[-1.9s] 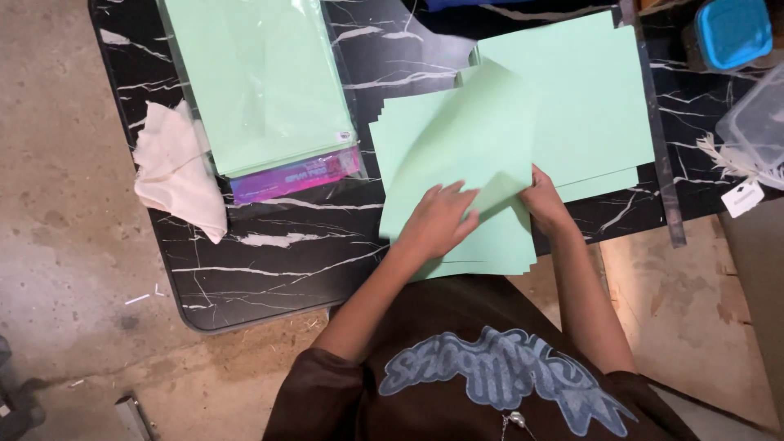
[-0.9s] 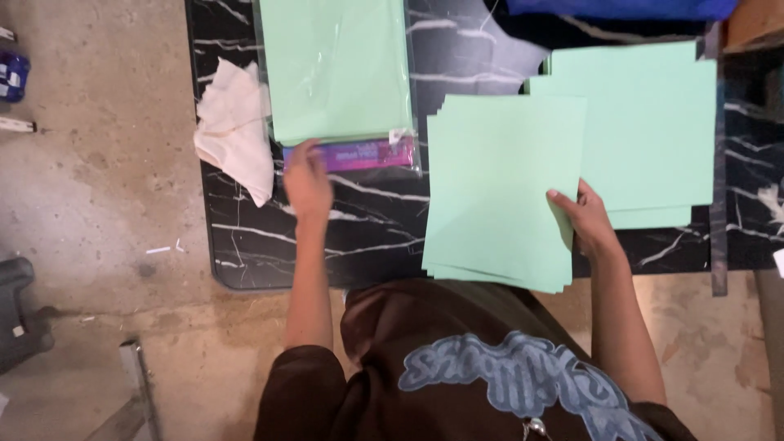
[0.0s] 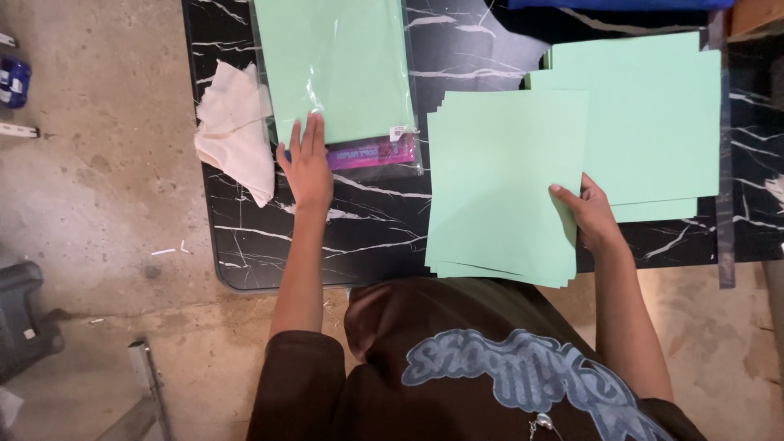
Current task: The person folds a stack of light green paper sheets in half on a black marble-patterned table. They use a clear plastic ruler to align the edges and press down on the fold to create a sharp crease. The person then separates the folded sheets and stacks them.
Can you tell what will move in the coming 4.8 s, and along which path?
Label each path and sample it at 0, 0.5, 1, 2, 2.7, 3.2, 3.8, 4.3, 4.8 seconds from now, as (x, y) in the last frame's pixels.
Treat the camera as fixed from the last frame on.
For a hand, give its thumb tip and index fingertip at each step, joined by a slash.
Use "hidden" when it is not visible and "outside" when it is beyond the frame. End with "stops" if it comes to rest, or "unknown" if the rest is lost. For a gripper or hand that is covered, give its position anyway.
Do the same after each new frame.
stack of light green paper: (506, 186) (506, 185) (505, 186) (499, 188) (500, 174) (501, 170) (499, 175) (469, 182) (500, 182)
light green paper sheet: (331, 55) (332, 65) (334, 60) (386, 151) (510, 173) (503, 163) (502, 168) (472, 180) (507, 178)
light green paper sheet: hidden hidden hidden hidden (327, 48) (332, 46) (328, 59) (310, 181) (410, 123)
left hand: (315, 154)/(317, 117) (313, 143)/(317, 139) (295, 137)/(300, 141) (334, 260)/(330, 211) (479, 275)/(483, 226) (297, 121)/(318, 144) (305, 147)/(315, 158) (210, 234)/(221, 242) (440, 235)/(475, 208)
right hand: (552, 187)/(556, 176) (550, 185)/(554, 176) (549, 187)/(556, 177) (545, 190)/(548, 177) (598, 155)/(565, 168) (554, 174)/(574, 150) (549, 181)/(556, 159) (515, 201)/(530, 178) (537, 192)/(554, 164)

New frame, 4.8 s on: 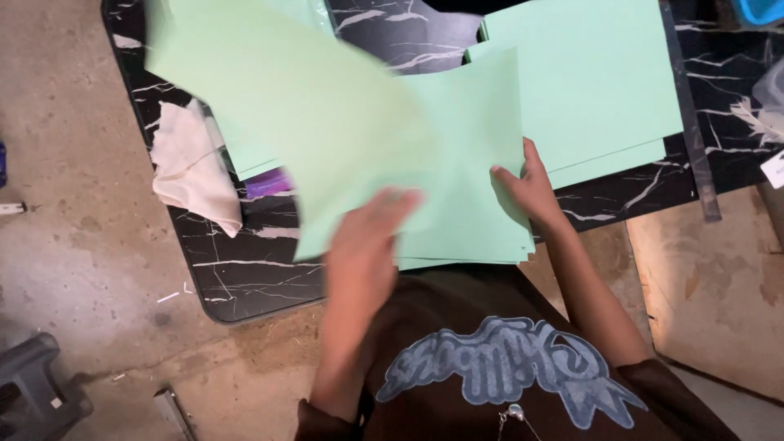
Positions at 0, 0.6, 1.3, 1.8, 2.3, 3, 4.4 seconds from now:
stack of light green paper: (459, 165) (444, 156) (416, 161) (410, 162) (411, 163) (411, 166) (483, 151)
light green paper sheet: (318, 129) (440, 147) (414, 159) (403, 162) (400, 164) (398, 168) hidden
batch of light green paper sheets: (586, 83) (586, 83) (586, 83) (586, 83) (569, 95) (576, 94) (599, 75)
left hand: (387, 229)/(411, 197) (466, 227)/(478, 211) (489, 190)/(450, 154) (456, 172)/(447, 166) (459, 173)/(450, 172) (459, 173)/(450, 172) (409, 170)/(371, 123)
right hand: (495, 168)/(508, 136) (486, 164)/(502, 135) (499, 178)/(478, 170) (495, 206)/(496, 178) (533, 173)/(535, 154) (575, 137)/(572, 155) (549, 173)/(558, 135)

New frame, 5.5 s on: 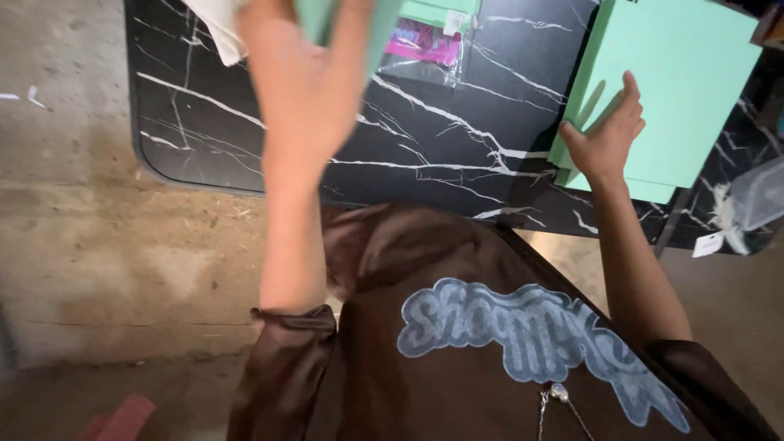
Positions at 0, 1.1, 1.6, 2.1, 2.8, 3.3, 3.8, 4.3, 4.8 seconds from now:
stack of light green paper: (349, 18) (630, 103) (644, 76) (597, 101) (602, 119) (605, 63) (553, 90) (539, 120) (540, 115)
left hand: outside (574, 69)/(583, 46) (541, 66)/(526, 28) (540, 74)/(527, 28) (558, 95)/(560, 37) (530, 64)/outside (416, 86)/(415, 79) (336, 55)/outside (327, 90)/(331, 73)
right hand: (566, 129)/(632, 77) outside/(738, 144) (608, 144)/(605, 136) (601, 149)/(609, 136) (601, 157)/(608, 145) (570, 133)/(581, 120) (571, 151)/(566, 152) (553, 165)/(550, 164) (556, 163)/(553, 164)

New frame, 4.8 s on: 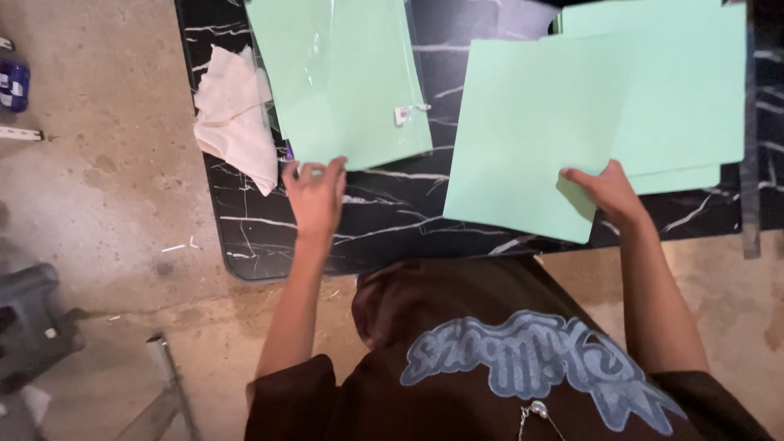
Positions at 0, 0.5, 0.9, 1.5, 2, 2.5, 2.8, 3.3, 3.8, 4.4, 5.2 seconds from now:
stack of light green paper: (535, 135) (525, 137) (523, 146) (511, 152) (523, 149) (518, 152) (519, 150) (515, 158) stops
light green paper sheet: (343, 76) (449, 135) (505, 148) (510, 149) (528, 146) (523, 150) (523, 149) (516, 158) hidden hidden hidden
light green paper sheet: hidden hidden hidden (324, 42) (324, 42) (330, 56) (326, 82) (298, 115) (493, 140) (507, 144) (506, 148)
left hand: (344, 169)/(343, 157) (478, 187)/(489, 148) (505, 210)/(552, 180) (504, 242)/(516, 241) (342, 145)/(352, 150) (313, 120)/(333, 132) (310, 166)/(327, 167) (345, 242)/(329, 197) (527, 243)/(546, 231) (341, 140)/(363, 153) (339, 119)/(348, 133)
right hand: (565, 172)/(568, 173) (553, 175)/(563, 174) (566, 167)/(557, 163) (550, 174)/(554, 182) (564, 153)/(574, 179) (557, 158)/(564, 181) (557, 157)/(563, 179) (557, 166)/(559, 186) (596, 145)/(578, 165) (555, 169)/(562, 184) (551, 170)/(569, 186)

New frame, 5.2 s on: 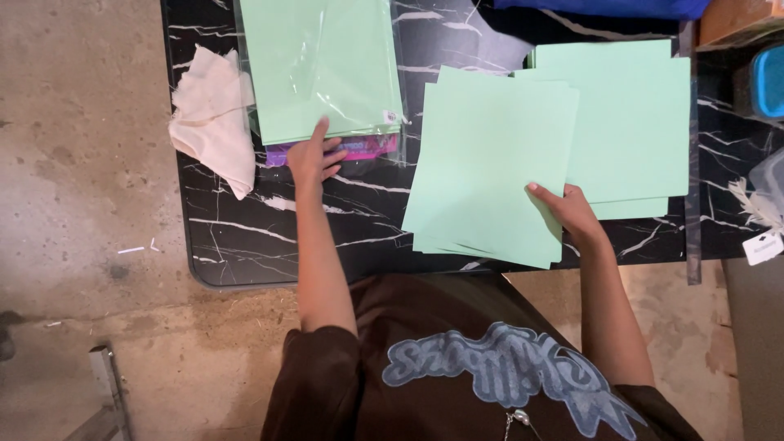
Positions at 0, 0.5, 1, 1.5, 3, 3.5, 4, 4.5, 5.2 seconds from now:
stack of light green paper: (492, 168) (492, 167) (493, 166) (499, 207) (489, 160) (493, 161) (494, 162) (489, 159) (493, 171)
light green paper sheet: (321, 59) (321, 66) (229, 212) (534, 105) (488, 158) (491, 159) (491, 160) (487, 158) (492, 168)
light green paper sheet: hidden hidden hidden (327, 65) (318, 61) (320, 68) (325, 67) (317, 76) (306, 139)
left hand: (326, 124)/(334, 139) (327, 128)/(327, 142) (164, 255)/(174, 264) (496, 200)/(513, 170) (290, 101)/(327, 128) (312, 134)/(325, 136) (307, 109)/(324, 130) (302, 131)/(322, 140) (258, 205)/(256, 191)
right hand: (528, 185)/(543, 201) (529, 185)/(540, 197) (531, 186)/(536, 196) (536, 186)/(542, 183) (528, 187)/(536, 197) (529, 187)/(535, 196) (531, 186)/(536, 195) (527, 183)/(536, 191) (533, 192)/(539, 199)

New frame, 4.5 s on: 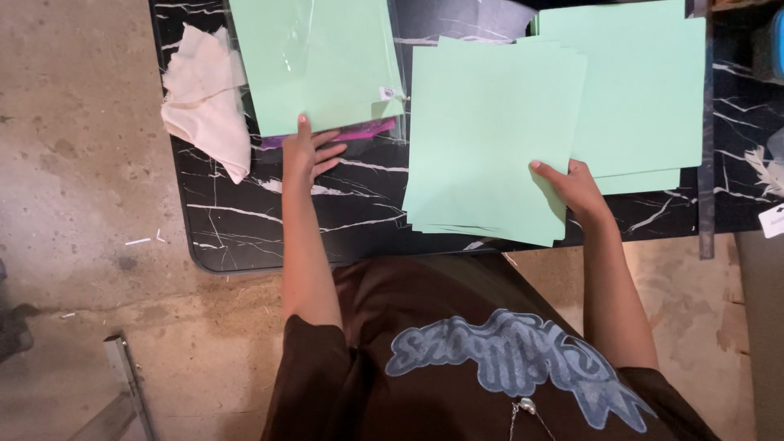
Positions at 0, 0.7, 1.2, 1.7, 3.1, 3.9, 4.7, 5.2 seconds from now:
stack of light green paper: (494, 141) (498, 153) (506, 157) (499, 151) (497, 150) (497, 151) (492, 148) (487, 160)
light green paper sheet: (491, 138) (496, 150) (506, 157) hidden hidden hidden hidden hidden
light green paper sheet: (316, 55) (306, 121) (338, 59) (530, 115) (490, 139) (487, 141) (485, 138) hidden
light green paper sheet: hidden hidden hidden (318, 32) (320, 40) (319, 45) (302, 101) (481, 113)
left hand: (301, 113)/(323, 123) (257, 188)/(254, 175) (445, 168)/(454, 144) (498, 196)/(498, 191) (299, 105)/(321, 136) (304, 107)/(312, 127) (244, 162)/(232, 156) (524, 189)/(531, 162)
right hand: (533, 165)/(543, 174) (539, 174)/(546, 182) (538, 172)/(544, 183) (545, 178)/(549, 185) (556, 178)/(549, 185) (557, 173)/(558, 179) (551, 175)/(553, 181) (570, 164)/(562, 187)

